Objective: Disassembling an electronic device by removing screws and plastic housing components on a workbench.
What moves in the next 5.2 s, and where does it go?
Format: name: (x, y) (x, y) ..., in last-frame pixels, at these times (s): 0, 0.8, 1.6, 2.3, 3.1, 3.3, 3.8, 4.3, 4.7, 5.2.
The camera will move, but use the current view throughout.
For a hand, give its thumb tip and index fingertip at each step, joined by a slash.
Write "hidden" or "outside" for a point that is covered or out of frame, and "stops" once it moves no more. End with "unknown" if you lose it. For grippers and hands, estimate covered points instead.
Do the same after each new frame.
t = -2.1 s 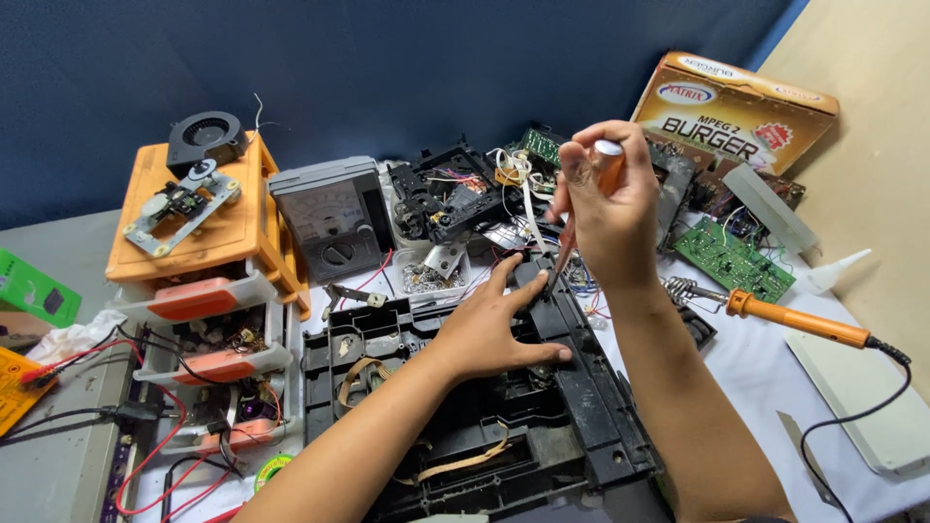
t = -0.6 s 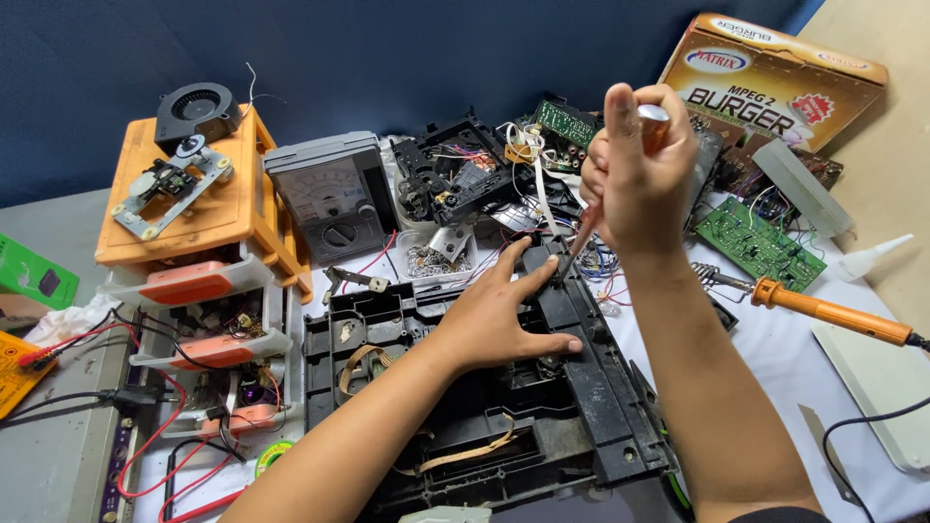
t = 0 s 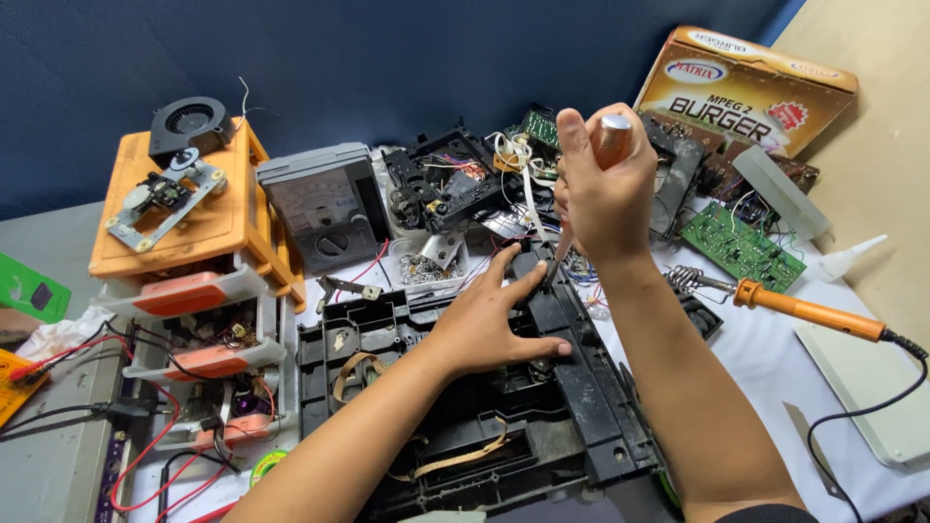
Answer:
right hand: (576, 110)/(577, 143) (608, 125)/(582, 158) (610, 113)/(605, 155) (562, 109)/(558, 135) (579, 96)/(582, 132) (575, 101)/(577, 129) (571, 119)/(577, 112) (594, 109)/(577, 132) (594, 101)/(584, 132) (573, 106)/(572, 149)

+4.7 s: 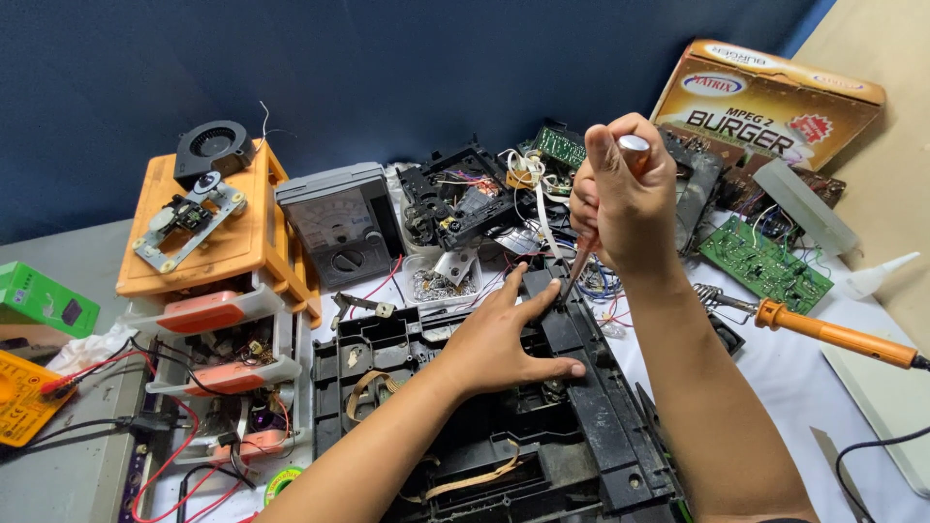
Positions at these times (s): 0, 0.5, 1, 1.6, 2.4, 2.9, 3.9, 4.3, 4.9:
right hand: (604, 124)/(596, 154) (583, 129)/(583, 172) (616, 128)/(606, 147) (595, 131)/(603, 169) (589, 140)/(593, 166) (571, 156)/(592, 173) (591, 151)/(629, 175) (577, 158)/(594, 145) (595, 161)/(616, 154)

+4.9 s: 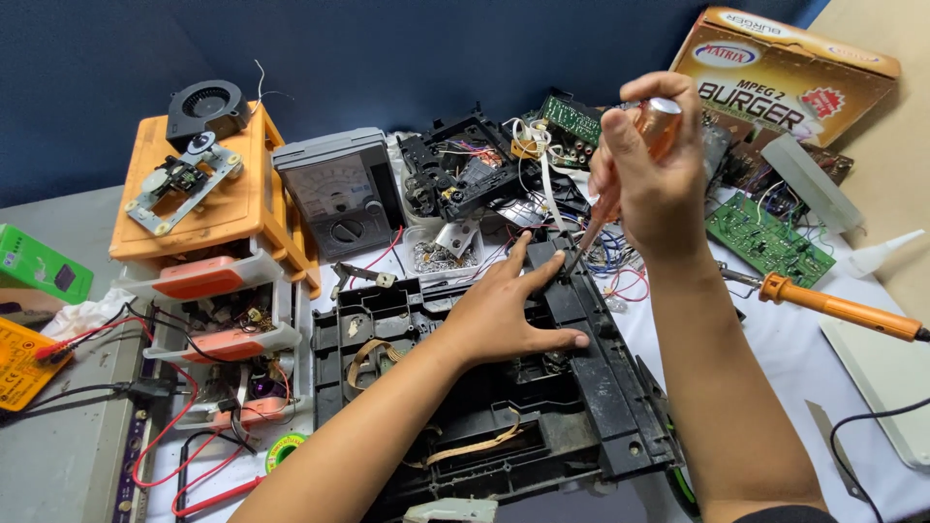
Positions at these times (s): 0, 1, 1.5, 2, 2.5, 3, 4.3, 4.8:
orange-handled screwdriver: (609, 200) (615, 200) (618, 205) (618, 213) (613, 207) (623, 202) (608, 222) (616, 207)
right hand: (609, 122)/(632, 115) (619, 110)/(644, 106) (636, 135)/(644, 121) (622, 143)/(654, 150) (625, 98)/(650, 120) (645, 98)/(658, 103) (641, 104)/(657, 135) (652, 91)/(659, 106)

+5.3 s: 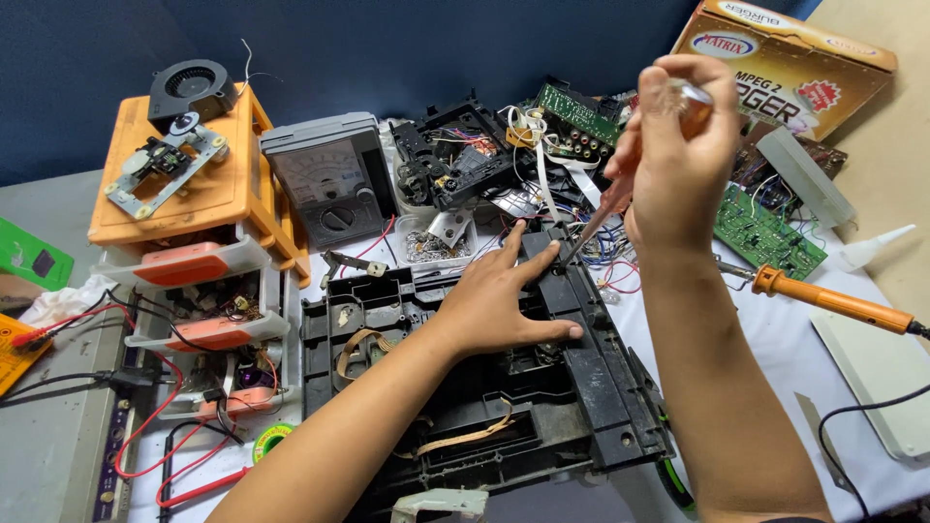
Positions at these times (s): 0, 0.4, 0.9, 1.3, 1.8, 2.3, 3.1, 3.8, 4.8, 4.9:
orange-handled screwdriver: (618, 190) (617, 207) (619, 194) (631, 191) (626, 176) (623, 179) (618, 191) (620, 213) (637, 201) (632, 200)
right hand: (653, 77)/(657, 89) (696, 84)/(679, 131) (666, 71)/(671, 103) (669, 78)/(660, 93) (662, 67)/(653, 81) (678, 72)/(644, 122) (654, 76)/(667, 89) (701, 96)/(683, 145) (632, 168)/(710, 194) (643, 180)/(689, 182)

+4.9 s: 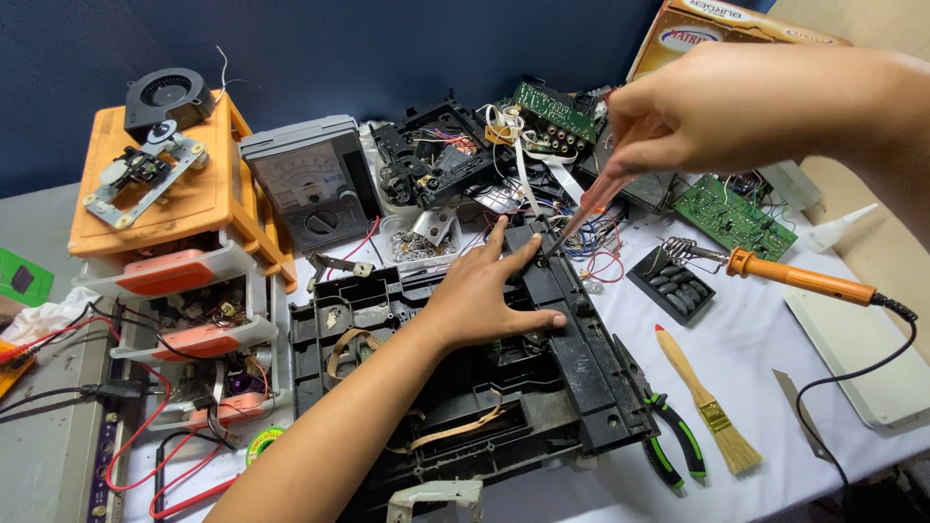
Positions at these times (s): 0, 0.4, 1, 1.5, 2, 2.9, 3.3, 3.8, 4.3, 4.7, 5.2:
orange-handled screwdriver: (607, 185) (616, 192) (614, 196) (622, 207) (611, 213) (601, 193) (613, 165) (622, 174) (613, 174) (616, 177) (620, 183)
right hand: (616, 165)/(660, 165) (623, 165)/(669, 177) (635, 180)/(665, 184) (620, 198)/(697, 197) (608, 195)/(652, 195) (675, 60)/(669, 114) (631, 66)/(659, 92) (627, 162)/(638, 148) (629, 174)/(617, 161) (631, 169)/(659, 171) (624, 161)/(684, 173)

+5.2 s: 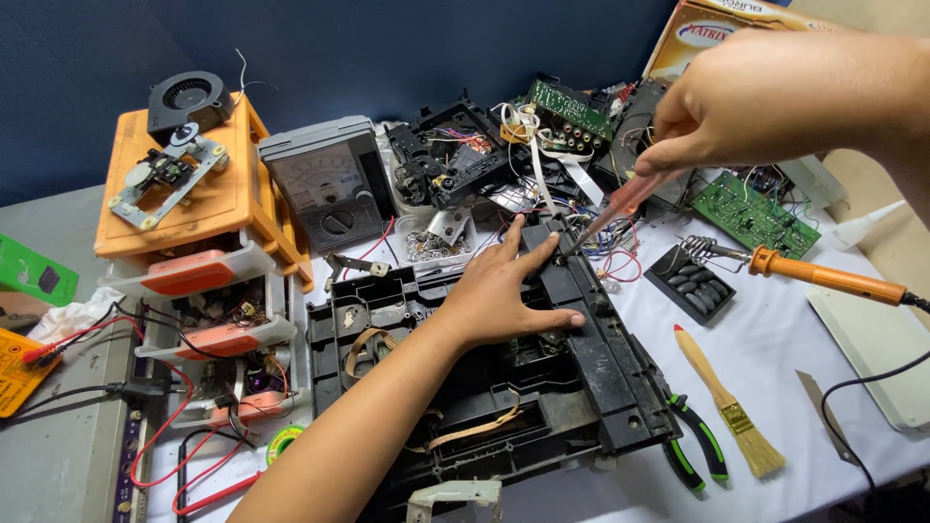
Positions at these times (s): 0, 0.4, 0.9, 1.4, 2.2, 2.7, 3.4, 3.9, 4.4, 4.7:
orange-handled screwdriver: (641, 183) (641, 178) (633, 174) (634, 175) (617, 175) (611, 178) (618, 171) (632, 162) (629, 167) (623, 166)
left hand: (580, 325)/(559, 237) (579, 325)/(559, 236) (580, 324)/(559, 236) (580, 323)/(560, 236) (581, 321)/(560, 237) (578, 304)/(558, 237) (555, 269)/(557, 243) (553, 268)/(561, 259) stops
right hand: (646, 160)/(707, 172) (621, 151)/(660, 146) (610, 144)/(623, 127) (619, 145)/(672, 146) (607, 162)/(622, 146) (611, 151)/(637, 164) (619, 166)/(631, 149) (629, 144)/(639, 131) (624, 149)/(638, 134) (625, 142)/(638, 131)

